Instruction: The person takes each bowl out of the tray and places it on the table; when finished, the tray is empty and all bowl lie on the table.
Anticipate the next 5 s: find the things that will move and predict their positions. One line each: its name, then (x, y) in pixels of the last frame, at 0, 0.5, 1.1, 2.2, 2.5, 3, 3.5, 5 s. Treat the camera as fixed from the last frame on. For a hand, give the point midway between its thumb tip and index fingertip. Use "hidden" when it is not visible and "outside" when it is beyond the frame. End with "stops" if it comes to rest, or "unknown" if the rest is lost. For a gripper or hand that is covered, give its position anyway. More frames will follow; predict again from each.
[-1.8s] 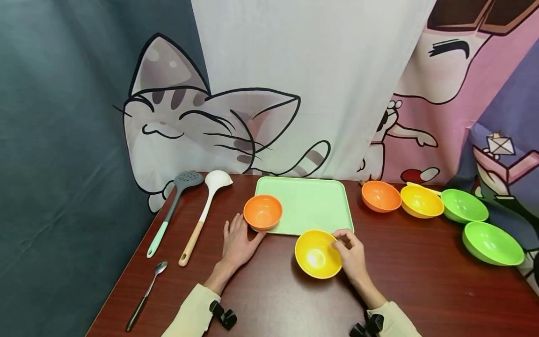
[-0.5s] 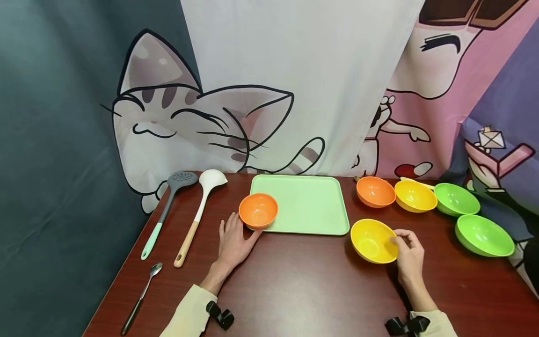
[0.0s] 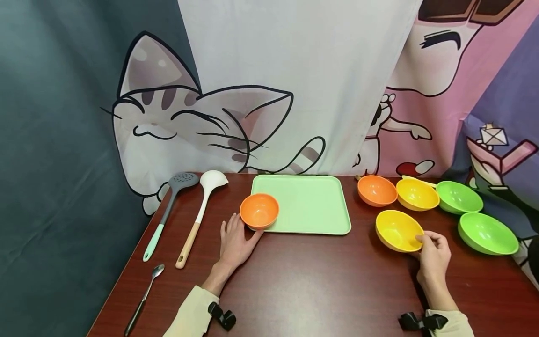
yellow bowl: (399, 231) (419, 229) (438, 230) stops
right hand: (421, 234) (444, 239) (461, 245) (467, 244) (469, 247) (455, 251) (442, 248) (378, 230)

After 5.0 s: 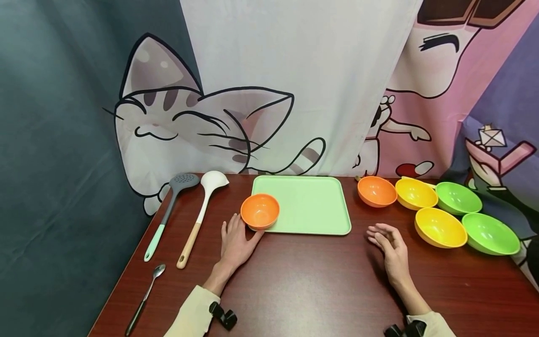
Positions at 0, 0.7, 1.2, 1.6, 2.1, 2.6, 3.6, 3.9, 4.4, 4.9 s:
orange bowl: (260, 212) (260, 212) (260, 212) (260, 212) (260, 212) (260, 211) (265, 213) (266, 219) (264, 226) (265, 237)
right hand: (379, 230) (347, 221) (326, 218) (301, 217) (289, 209) (279, 203) (280, 206) (280, 207) (277, 212) (277, 222)

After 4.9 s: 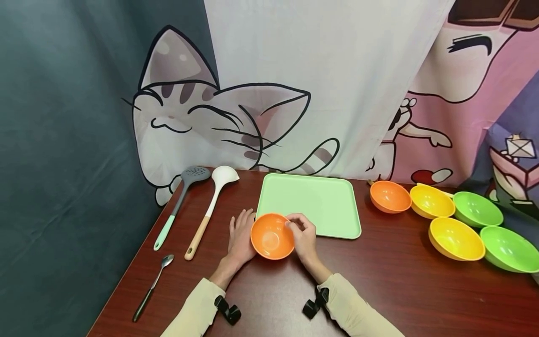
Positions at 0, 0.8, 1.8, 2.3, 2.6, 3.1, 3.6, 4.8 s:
orange bowl: (273, 236) (285, 257) (339, 253) (365, 241) (377, 239) (399, 234) (406, 232) (408, 232)
right hand: (286, 222) (297, 239) (356, 241) (387, 240) (401, 242) (422, 246) (426, 247) (437, 254)

